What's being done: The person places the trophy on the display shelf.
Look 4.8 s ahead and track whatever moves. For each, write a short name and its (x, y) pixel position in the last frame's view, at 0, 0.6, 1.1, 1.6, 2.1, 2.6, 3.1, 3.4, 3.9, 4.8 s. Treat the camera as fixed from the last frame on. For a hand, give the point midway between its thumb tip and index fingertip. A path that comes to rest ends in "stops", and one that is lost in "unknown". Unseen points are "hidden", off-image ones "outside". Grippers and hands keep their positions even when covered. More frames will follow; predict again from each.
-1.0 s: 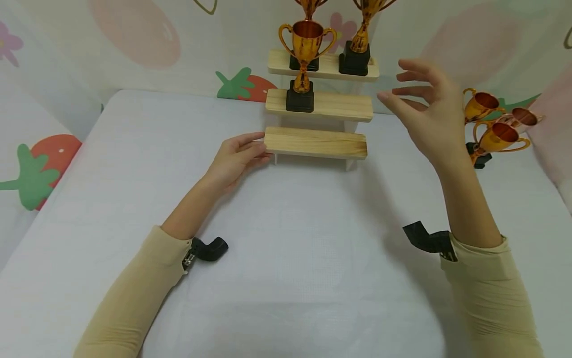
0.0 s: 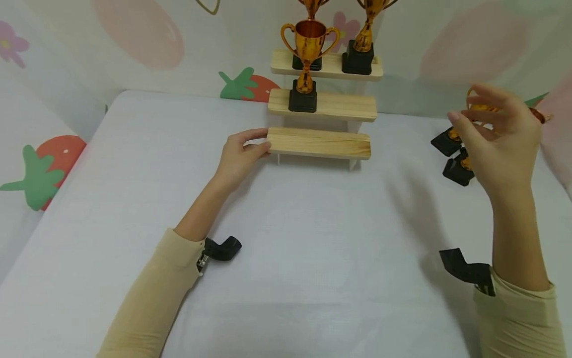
gold trophy with black base: (478, 157) (478, 157) (478, 157) (478, 157) (478, 157) (478, 157) (483, 154) (483, 153) (479, 151) (452, 149)
right hand: (443, 107) (468, 107) (490, 109) (509, 111) (508, 118) (486, 126) (480, 132) (481, 132) (478, 128) (448, 130)

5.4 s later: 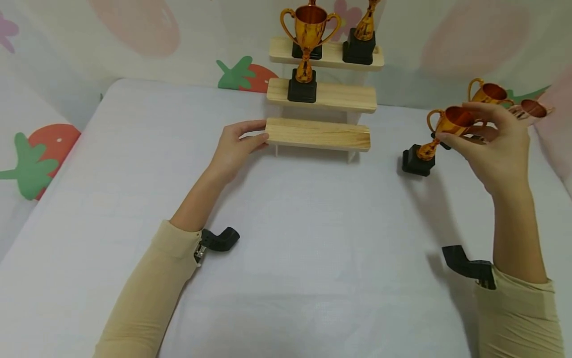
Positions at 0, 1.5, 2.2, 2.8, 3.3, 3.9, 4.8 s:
gold trophy with black base: (438, 140) (428, 99) (423, 76) (405, 64) (387, 56) (373, 55) (364, 60)
right hand: (434, 124) (427, 80) (423, 55) (408, 40) (392, 30) (376, 31) (364, 38)

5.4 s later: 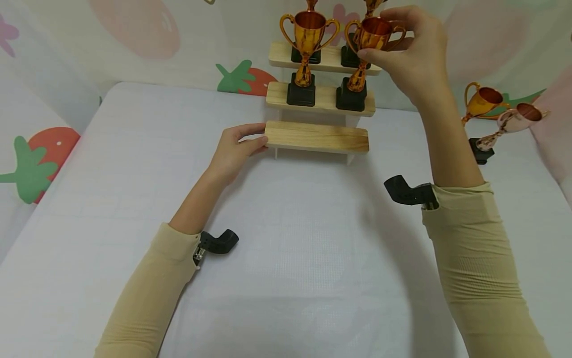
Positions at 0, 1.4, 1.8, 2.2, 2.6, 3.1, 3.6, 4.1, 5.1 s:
right hand: (363, 42) (410, 58) (420, 69) (422, 78) (423, 87) (437, 86) (463, 85) (475, 90) (466, 94)

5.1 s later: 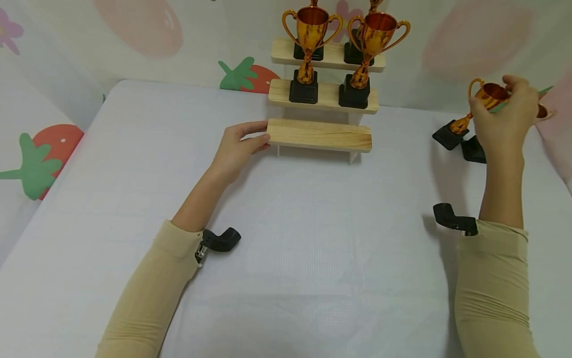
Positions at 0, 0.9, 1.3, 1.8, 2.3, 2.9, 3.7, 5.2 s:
gold trophy with black base: (469, 116) (462, 114) (457, 114) (446, 113) (439, 113) (428, 111) (421, 113) (383, 103)
right hand: (472, 91) (463, 93) (456, 94) (444, 94) (436, 94) (428, 91) (421, 93) (382, 82)

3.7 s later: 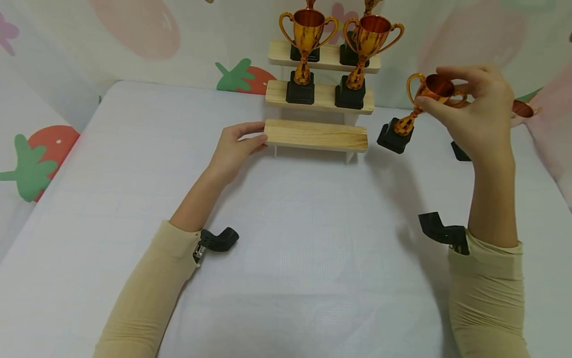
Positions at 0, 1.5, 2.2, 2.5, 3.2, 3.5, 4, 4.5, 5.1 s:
gold trophy with black base: (415, 113) (378, 103) (347, 101) (338, 101) (313, 102) (308, 103) (303, 105) stops
right hand: (415, 94) (377, 83) (346, 82) (335, 82) (308, 81) (302, 84) (298, 87) stops

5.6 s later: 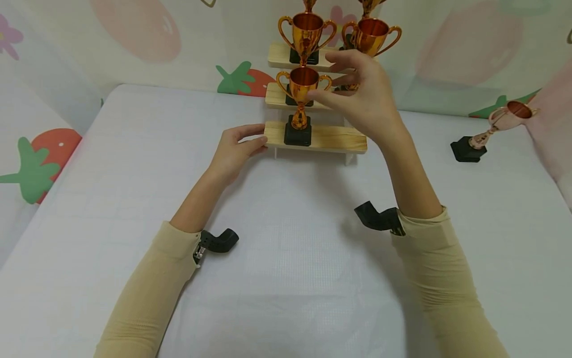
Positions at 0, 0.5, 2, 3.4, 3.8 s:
right hand: (313, 83) (339, 88) (400, 88) (502, 77) (518, 82)

